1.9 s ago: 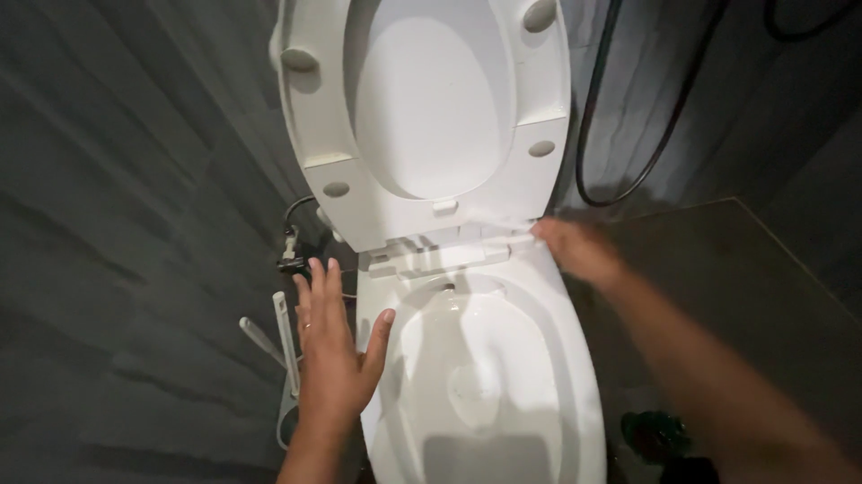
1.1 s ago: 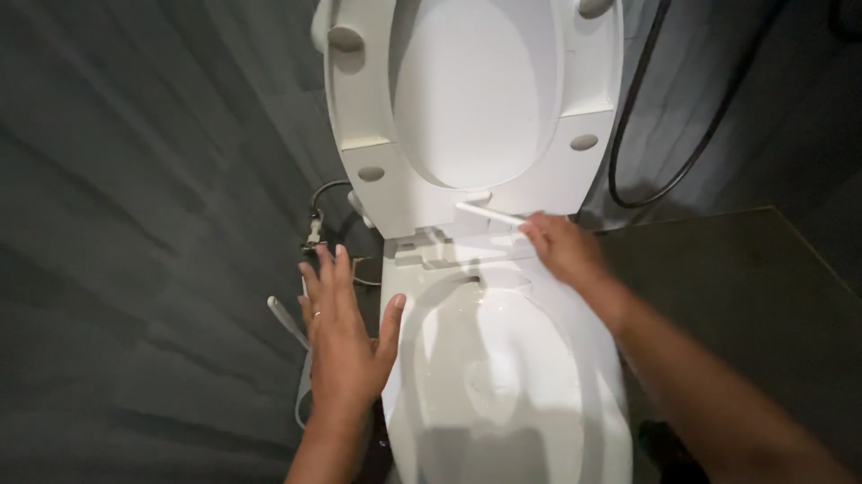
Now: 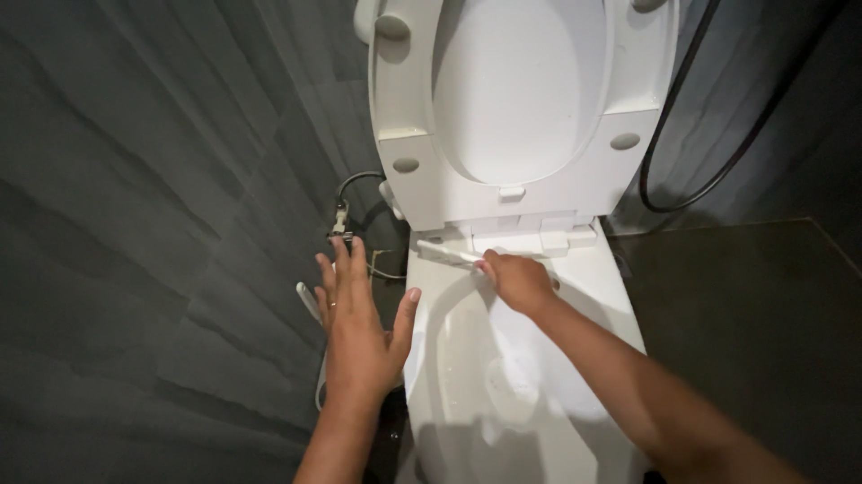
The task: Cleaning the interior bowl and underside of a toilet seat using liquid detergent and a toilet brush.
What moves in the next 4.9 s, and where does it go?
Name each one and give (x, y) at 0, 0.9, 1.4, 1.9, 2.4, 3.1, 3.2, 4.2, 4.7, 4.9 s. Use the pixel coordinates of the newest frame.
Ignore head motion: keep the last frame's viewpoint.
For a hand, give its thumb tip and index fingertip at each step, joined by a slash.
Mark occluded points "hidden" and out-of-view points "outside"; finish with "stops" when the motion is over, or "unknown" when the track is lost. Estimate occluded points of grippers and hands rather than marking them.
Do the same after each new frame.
small white cleaning brush: (461, 257) (434, 147) (441, 115) (454, 111) (445, 117) (406, 140) (395, 127) (431, 92) (387, 104) outside
left hand: (416, 292)/(353, 240) (403, 276)/(325, 231) (386, 279)/(295, 233) (387, 283)/(293, 235) (390, 292)/(296, 239) (410, 303)/(331, 230) (409, 302)/(330, 230) (384, 278)/(295, 229) (394, 276)/(300, 223) (393, 275)/(303, 220)
right hand: (491, 249)/(496, 251) (451, 184)/(463, 184) (473, 119)/(485, 111) (476, 116)/(487, 107) (467, 139)/(481, 127) (419, 151)/(447, 169) (416, 148)/(438, 142) (467, 102)/(477, 78) (423, 101)/(439, 83) outside

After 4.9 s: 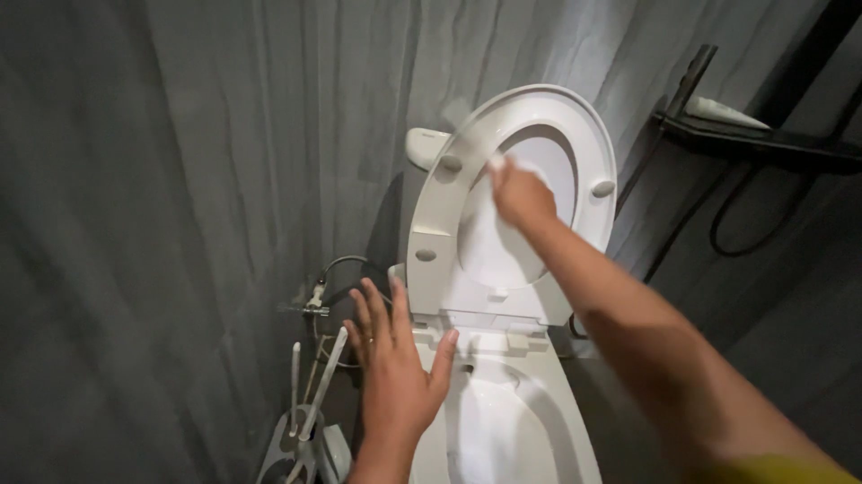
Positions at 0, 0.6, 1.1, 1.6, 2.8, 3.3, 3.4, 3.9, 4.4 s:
small white cleaning brush: (480, 140) (498, 162) (548, 132) (587, 209) (557, 166) (476, 249) (460, 236) (446, 251) (478, 310)
left hand: (452, 333)/(391, 281) (449, 327)/(387, 277) (449, 331)/(393, 279) (451, 334)/(392, 281) (444, 328)/(384, 277) (447, 324)/(384, 274) (446, 325)/(383, 275) (445, 329)/(382, 278) (437, 328)/(373, 280)
right hand: (494, 166)/(504, 167) (535, 163)/(540, 161) (535, 172)/(535, 176) (560, 220)/(552, 228) (554, 192)/(564, 192) (484, 268)/(494, 267) (472, 259)/(483, 262) (454, 268)/(459, 285) (503, 304)/(505, 298)

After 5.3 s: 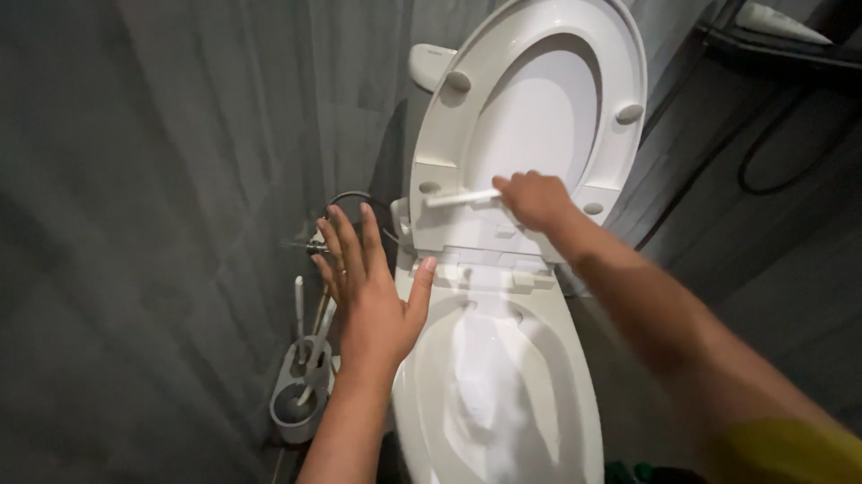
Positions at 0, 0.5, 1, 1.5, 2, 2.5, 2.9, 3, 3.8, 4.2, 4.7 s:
small white cleaning brush: (473, 196) (503, 240) (514, 267) (494, 249) (517, 242) (509, 241) (575, 229) (559, 244) (556, 337) (562, 383) (564, 318)
left hand: (432, 262)/(359, 207) (432, 265)/(360, 211) (461, 269)/(397, 212) (434, 288)/(380, 235) (433, 290)/(380, 238) (440, 296)/(393, 243) (440, 299)/(391, 247) (442, 300)/(394, 247) (440, 298)/(380, 243) (446, 387)/(369, 331) (443, 363)/(377, 312)
right hand: (508, 198)/(510, 195) (527, 238)/(533, 236) (516, 289)/(526, 292) (506, 274)/(513, 273) (539, 256)/(540, 265) (531, 255)/(535, 266) (585, 245)/(589, 257) (573, 255)/(579, 264) (590, 361)/(569, 342) (559, 388)/(569, 411) (564, 332)/(560, 336)

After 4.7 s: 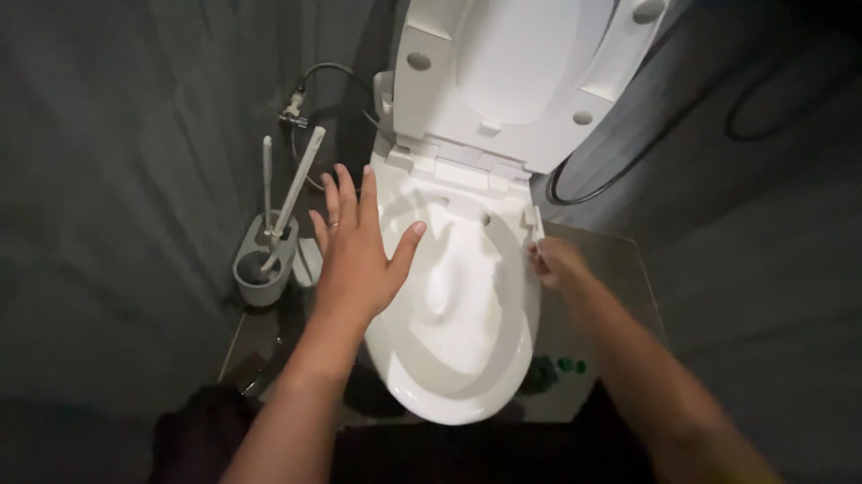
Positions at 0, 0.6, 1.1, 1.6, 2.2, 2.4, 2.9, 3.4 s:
small white cleaning brush: (537, 231) (491, 230) (511, 200) (506, 201) (517, 201) (498, 199) (489, 202) (457, 202)
left hand: (419, 227)/(362, 168) (442, 224)/(394, 166) (482, 262)/(457, 203) (479, 257)/(452, 196) (480, 250)/(452, 191) (474, 249)/(444, 190) (465, 246)/(431, 186) (447, 238)/(409, 181)
right hand: (534, 244)/(529, 247) (488, 226)/(487, 226) (490, 203)/(484, 203) (479, 207)/(473, 209) (495, 203)/(488, 204) (476, 205)/(471, 204) (454, 216)/(447, 211) (454, 203)/(445, 207)

